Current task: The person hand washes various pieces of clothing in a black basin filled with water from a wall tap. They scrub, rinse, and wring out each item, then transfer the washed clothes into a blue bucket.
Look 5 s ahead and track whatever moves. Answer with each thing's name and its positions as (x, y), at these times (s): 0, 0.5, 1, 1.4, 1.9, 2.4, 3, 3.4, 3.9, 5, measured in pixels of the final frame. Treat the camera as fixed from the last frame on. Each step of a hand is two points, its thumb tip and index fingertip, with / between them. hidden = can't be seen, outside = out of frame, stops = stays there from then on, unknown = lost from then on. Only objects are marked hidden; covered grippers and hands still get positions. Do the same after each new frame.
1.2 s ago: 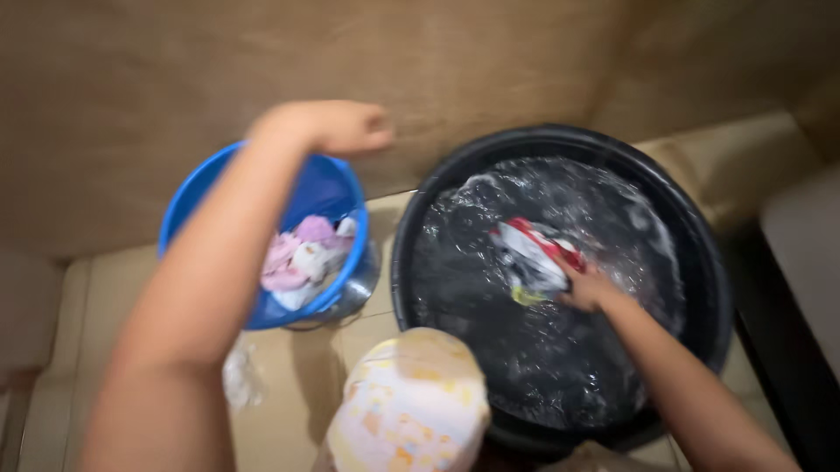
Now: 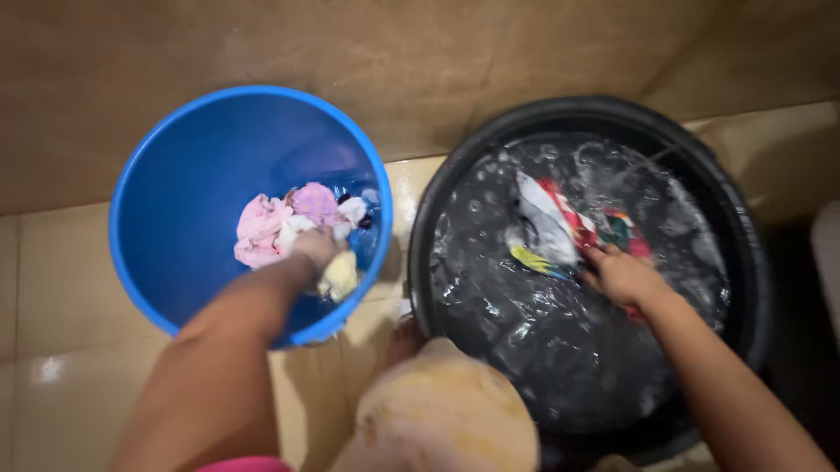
red patterned garment: (567, 233) (588, 239) (613, 272) (609, 257) (609, 257) (609, 257) (564, 259) (486, 349) stops
yellow and white clothes bunch: (331, 266) outside (592, 274) (560, 277) (538, 298) (536, 320) (554, 448) stops
lilac garment: (315, 203) (315, 203) (315, 203) (315, 203) (332, 203) (344, 195) (652, 175) (592, 176) (592, 176) (547, 225)
pink, orange and white clothes bunch: (262, 231) (262, 231) (262, 231) (262, 231) (297, 231) (335, 234) (664, 222) (567, 210) (588, 205) (527, 353)
small dark and white cloth: (356, 211) (356, 211) (356, 211) (356, 211) (356, 211) (356, 211) (356, 211) (356, 211) (361, 235) hidden
left hand: (343, 255)/(340, 232) (608, 62)/outside (582, 251)/(575, 198) (337, 176)/(325, 184) (317, 250)/(333, 244) (353, 194)/(348, 179) (697, 177)/(720, 128) (462, 131)/(455, 130) (360, 252)/(365, 219) (484, 321)/(504, 296)
right hand: (586, 277)/(590, 253) (613, 253)/(608, 249) (637, 251)/(631, 225) (522, 339)/(517, 299) (538, 369)/(537, 363) (548, 379)/(544, 370) (611, 293)/(614, 285) (616, 240)/(635, 203) (574, 250)/(584, 199) (568, 262)/(569, 236)

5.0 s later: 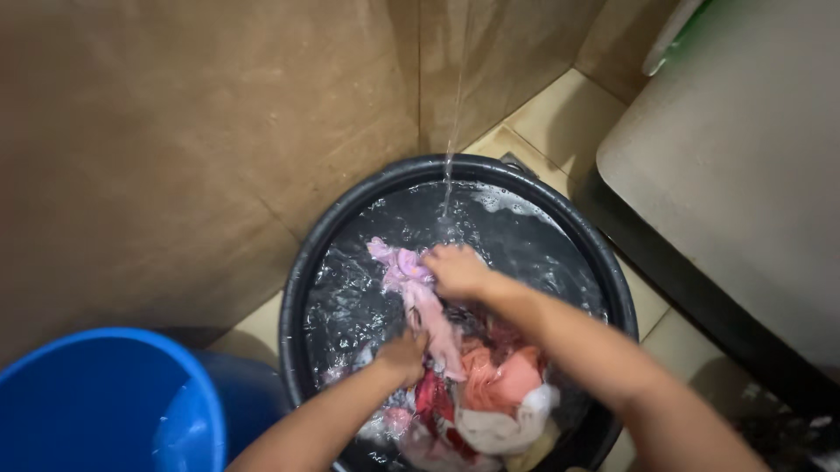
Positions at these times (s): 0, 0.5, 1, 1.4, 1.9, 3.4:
lilac garment: (404, 266) (429, 217) (444, 230) (451, 229) (441, 220) (443, 242)
left hand: (414, 373)/(419, 339) (410, 259)/(416, 242) (405, 249)/(391, 227) (384, 245)/(375, 229) (421, 202)/(432, 211) (449, 265)/(419, 232)
right hand: (439, 285)/(427, 264) (444, 181)/(432, 183) (461, 221)/(466, 209) (495, 217)/(491, 210) (440, 192)/(444, 199) (465, 228)/(480, 230)

